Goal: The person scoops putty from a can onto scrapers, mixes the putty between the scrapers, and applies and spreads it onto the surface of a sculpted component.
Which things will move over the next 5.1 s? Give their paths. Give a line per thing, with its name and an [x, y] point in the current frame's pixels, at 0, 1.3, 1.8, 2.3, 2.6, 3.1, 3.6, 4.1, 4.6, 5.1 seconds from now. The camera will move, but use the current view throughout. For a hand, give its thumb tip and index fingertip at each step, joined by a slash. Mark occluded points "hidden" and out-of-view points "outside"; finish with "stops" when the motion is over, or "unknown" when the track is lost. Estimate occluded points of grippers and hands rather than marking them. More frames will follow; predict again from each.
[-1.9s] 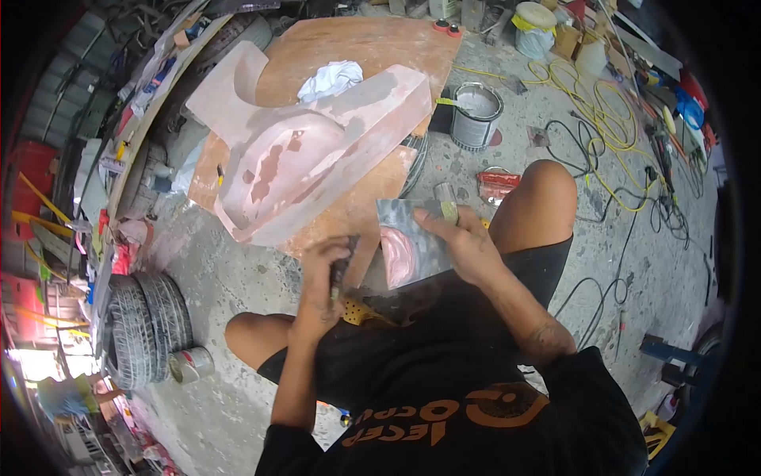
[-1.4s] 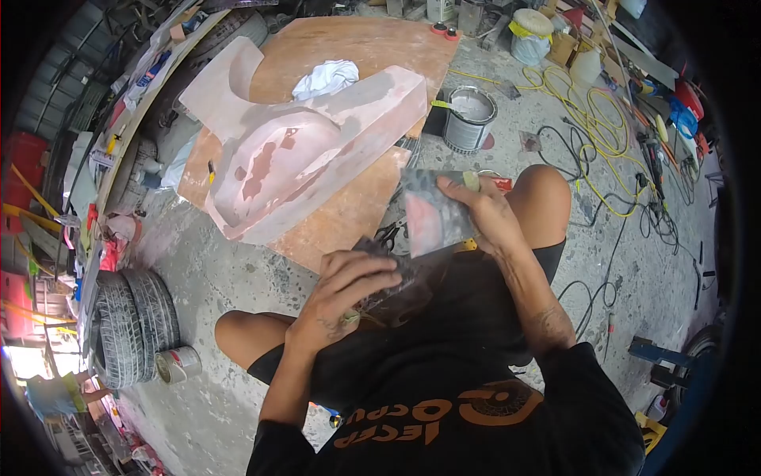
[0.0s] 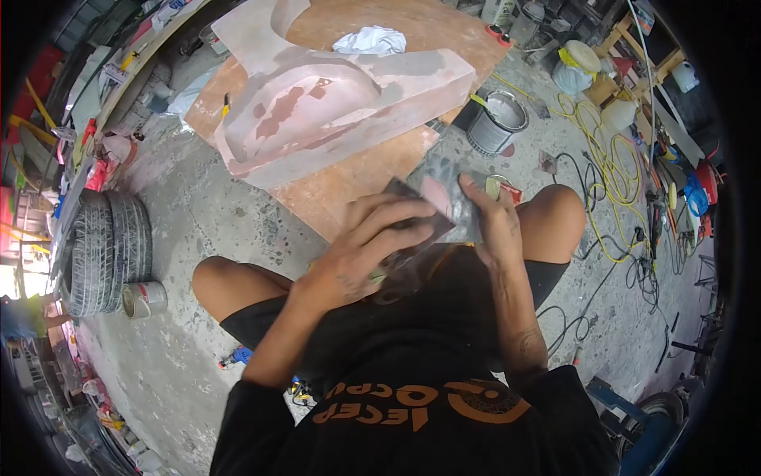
wide metal putty scraper: [452, 202] [429, 216] [457, 213] [441, 196] [424, 182] [395, 111] [373, 124] [348, 113] [364, 118] [423, 19]
dark metal putty scraper: [416, 220] [393, 211] [360, 215] [408, 222] [323, 207] [306, 160] [281, 156] [275, 131] [276, 134] [306, 73]
left hand: [403, 265]/[426, 232] [367, 247]/[411, 218] [348, 234]/[381, 206] [390, 266]/[423, 234] [311, 236]/[333, 201] [291, 189]/[318, 158] [269, 181]/[290, 139] [282, 153]/[260, 119] [261, 163]/[285, 125] [287, 89]/[305, 68]
right hand: [467, 178]/[457, 171] [439, 197]/[435, 208] [480, 185]/[463, 193] [459, 189]/[447, 184] [447, 158]/[432, 156] [413, 84]/[402, 93] [390, 96]/[381, 101] [368, 93]/[355, 105] [375, 97]/[371, 106] [447, 5]/[438, 5]

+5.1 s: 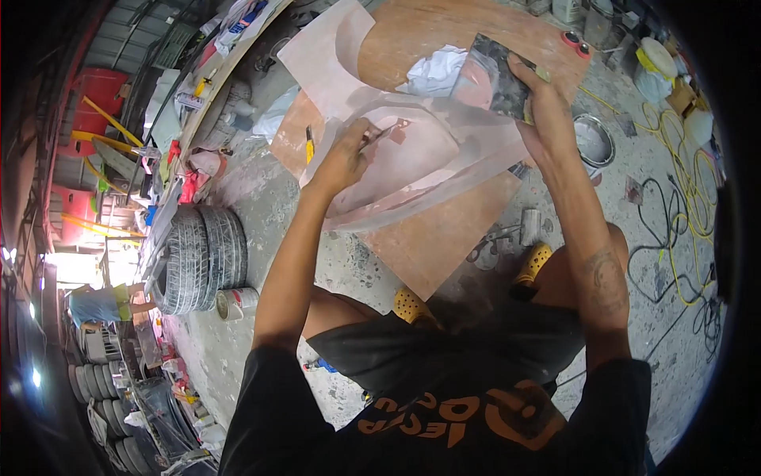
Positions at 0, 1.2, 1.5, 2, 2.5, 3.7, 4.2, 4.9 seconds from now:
wide metal putty scraper: [491, 79] [530, 93] [526, 91] [523, 91] [520, 92] stops
dark metal putty scraper: [377, 138] [402, 130] [402, 132] [403, 133] [404, 132] [400, 130] [405, 132] [417, 139]
left hand: [360, 156]/[375, 133] [393, 142]/[401, 120] [392, 145]/[401, 121] [395, 145]/[401, 125] [395, 145]/[401, 123] [397, 144]/[395, 127] [402, 149]/[405, 129] [407, 156]/[419, 132]
right hand: [515, 58]/[505, 55] [552, 74]/[540, 71] [550, 74]/[538, 71] unknown

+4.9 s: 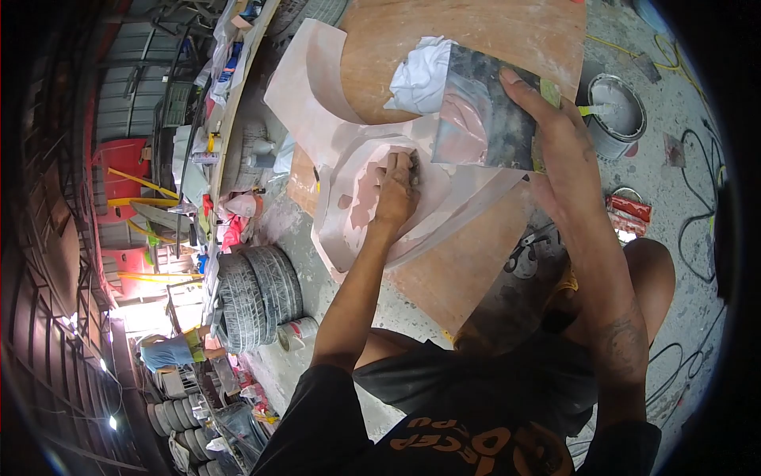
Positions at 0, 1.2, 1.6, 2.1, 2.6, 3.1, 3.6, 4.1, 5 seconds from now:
wide metal putty scraper: [489, 109] [491, 104] [475, 118] [408, 163] [432, 158] [484, 76] [482, 83] [412, 150] [414, 159]
dark metal putty scraper: [413, 168] [399, 161] [375, 178] [352, 221] [328, 212] [366, 175] [396, 164] [336, 196] [351, 222]
left hand: [407, 190]/[412, 160] [400, 177]/[395, 159] [377, 199]/[379, 171] [350, 228]/[343, 221] [332, 234]/[328, 212] [362, 191]/[363, 168] [387, 186]/[391, 158] [350, 219]/[321, 187] [322, 255]/[351, 221]
right hand: [510, 83]/[504, 75] [513, 76]/[504, 66] [494, 87]/[490, 91] [424, 125]/[409, 136] [448, 123]/[437, 136] [508, 45]/[496, 36] [513, 53]/[500, 53] [422, 119]/[411, 129] [419, 132]/[414, 144]

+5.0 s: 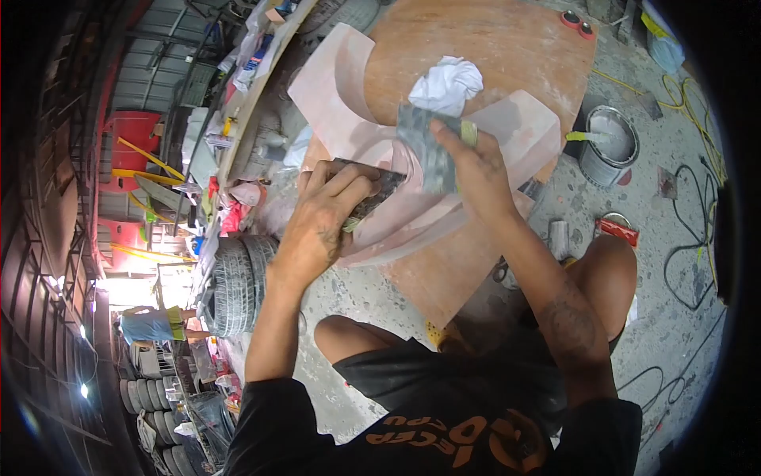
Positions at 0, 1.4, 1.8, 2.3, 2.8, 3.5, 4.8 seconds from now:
wide metal putty scraper: [428, 149] [481, 96] [481, 96] [479, 97] [475, 100] [472, 101] [468, 109]
dark metal putty scraper: [371, 190] [399, 159] [405, 162] [412, 163] [391, 171] [401, 167] [404, 186]
left hand: [341, 217]/[372, 189] [400, 172]/[397, 160] [405, 179]/[404, 158] [410, 181]/[413, 162] [385, 180]/[390, 165] [397, 182]/[400, 165] [392, 198]/[407, 177]
right hand: [435, 127]/[429, 138] [504, 75]/[498, 74] [504, 73]/[495, 73] [503, 75]/[496, 76] [497, 78]/[498, 86] [493, 77]/[498, 92] [487, 83]/[479, 79]

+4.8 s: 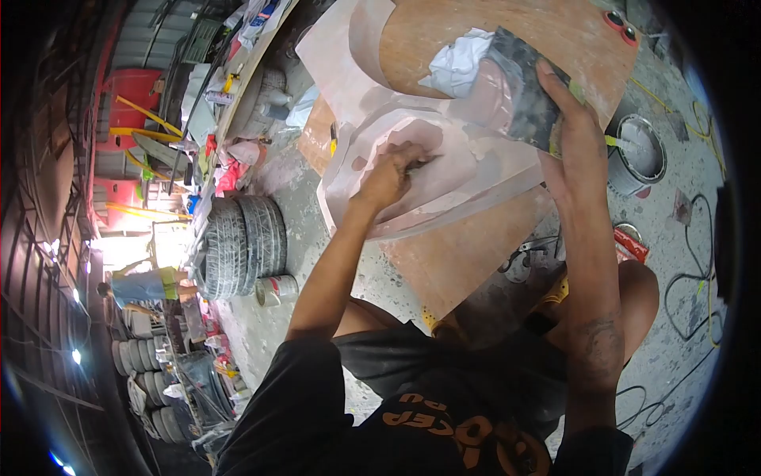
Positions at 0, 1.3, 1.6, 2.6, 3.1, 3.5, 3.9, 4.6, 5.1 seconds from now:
wide metal putty scraper: [515, 92] [621, 101] [608, 127] [593, 33] [472, 276] [475, 294] [554, 289] [512, 333] [629, 198]
dark metal putty scraper: [419, 163] [299, 189] [312, 184] [300, 257] [363, 270] [416, 300] [431, 351] [419, 310] [440, 216]
pink sculpted body panel: [420, 132] [426, 133] [425, 136] [467, 166] [436, 147] stops
left hand: [404, 175]/[423, 154] [290, 198]/[289, 184] [304, 187]/[308, 172] [287, 265]/[291, 244] [359, 278]/[369, 260] [397, 305]/[432, 292] [420, 353]/[446, 350] [417, 344]/[438, 305] [422, 230]/[461, 205]
right hand: [544, 68]/[530, 60] [630, 86]/[614, 66] [620, 126]/[613, 95] [593, 15]/[576, 8] [488, 256]/[494, 243] [484, 276]/[492, 275] [578, 275]/[568, 262] [531, 325]/[538, 291] [650, 189]/[638, 171]

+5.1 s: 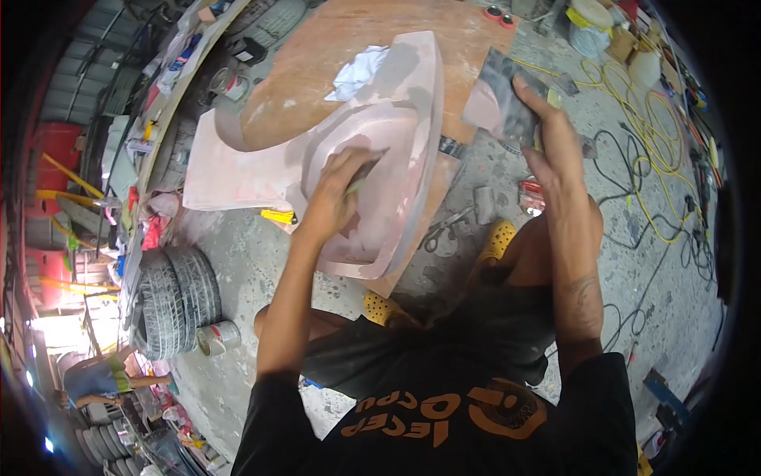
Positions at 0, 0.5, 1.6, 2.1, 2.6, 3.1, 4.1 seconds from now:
dark metal putty scraper: [363, 173] [373, 138] [372, 152] [381, 136] [368, 178] [380, 163] [367, 184]
left hand: [350, 191]/[378, 158] [365, 156]/[379, 128] [367, 168]/[384, 140] [371, 153]/[386, 127] [364, 190]/[379, 163] [373, 179]/[379, 152] [363, 205]/[377, 174]

